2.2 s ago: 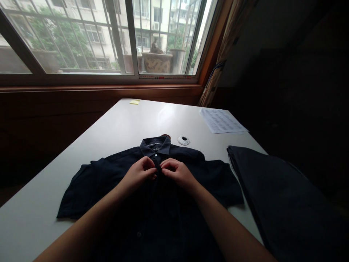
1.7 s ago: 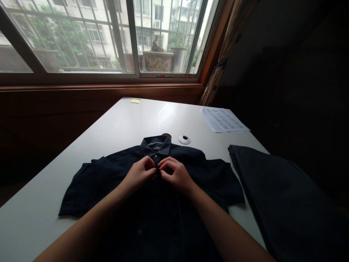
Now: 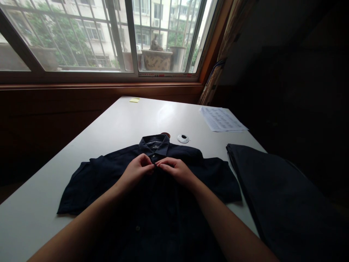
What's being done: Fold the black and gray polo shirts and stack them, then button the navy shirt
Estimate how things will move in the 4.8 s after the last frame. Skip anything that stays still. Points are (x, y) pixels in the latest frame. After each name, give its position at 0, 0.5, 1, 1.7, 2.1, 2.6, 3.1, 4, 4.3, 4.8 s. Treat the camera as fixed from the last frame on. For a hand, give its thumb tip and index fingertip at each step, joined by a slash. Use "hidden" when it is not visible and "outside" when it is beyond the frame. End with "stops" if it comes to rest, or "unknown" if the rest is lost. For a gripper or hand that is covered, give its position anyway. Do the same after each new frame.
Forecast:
left hand: (157, 166)/(151, 165) (157, 166)/(151, 165) (158, 165)/(153, 165) (157, 167)/(153, 165) (155, 168)/(152, 166) (155, 167)/(152, 166) (156, 168)/(151, 166) (155, 168)/(152, 167) (155, 167)/(152, 167) (154, 169)/(158, 169)

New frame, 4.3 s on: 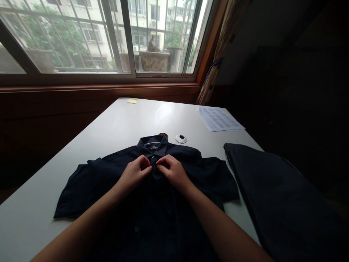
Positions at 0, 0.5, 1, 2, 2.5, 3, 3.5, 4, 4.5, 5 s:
navy short-sleeved button shirt: (153, 197) (153, 198) (152, 198) (153, 198) (153, 198) (153, 198) (152, 198) (150, 194) (150, 191) (150, 191)
right hand: (160, 166)/(157, 165) (161, 165)/(158, 163) (161, 165)/(159, 164) (161, 166)/(158, 164) (161, 167)/(158, 165) (161, 167)/(158, 167) (161, 169)/(157, 169) (157, 172)/(153, 172) stops

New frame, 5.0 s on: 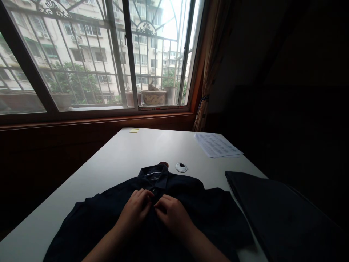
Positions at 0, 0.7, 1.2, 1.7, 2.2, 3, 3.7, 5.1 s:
navy short-sleeved button shirt: (151, 235) (151, 233) (152, 233) (152, 233) (152, 232) (152, 230) (153, 230) (152, 247)
left hand: (149, 203)/(154, 199) (149, 204)/(154, 201) (150, 203)/(155, 202) (150, 203)/(155, 202) (150, 202)/(155, 201) (150, 203)/(154, 199) (152, 201)/(154, 205) (142, 204)/(145, 200)
right hand: (158, 210)/(154, 211) (158, 210)/(156, 210) (159, 208)/(157, 209) (159, 209)/(156, 209) (159, 209)/(156, 210) (159, 205)/(154, 206) (159, 206)/(154, 206) (174, 259)/(174, 245)

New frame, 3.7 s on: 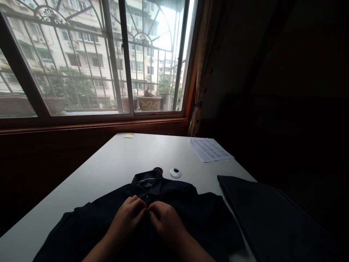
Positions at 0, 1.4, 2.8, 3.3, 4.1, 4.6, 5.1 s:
navy short-sleeved button shirt: (145, 239) (144, 258) (146, 258) (146, 259) outside stops
left hand: (145, 208)/(147, 212) (134, 212)/(137, 208) (136, 252)/(139, 249) (139, 256)/(142, 251) (151, 239)/(146, 225) (157, 239)/(147, 228) (157, 238)/(148, 228)
right hand: (152, 214)/(147, 214) outside/(166, 253) (162, 254)/(159, 250) (161, 236)/(158, 235) (163, 226)/(162, 228) (160, 237)/(156, 235) (162, 234)/(160, 234)

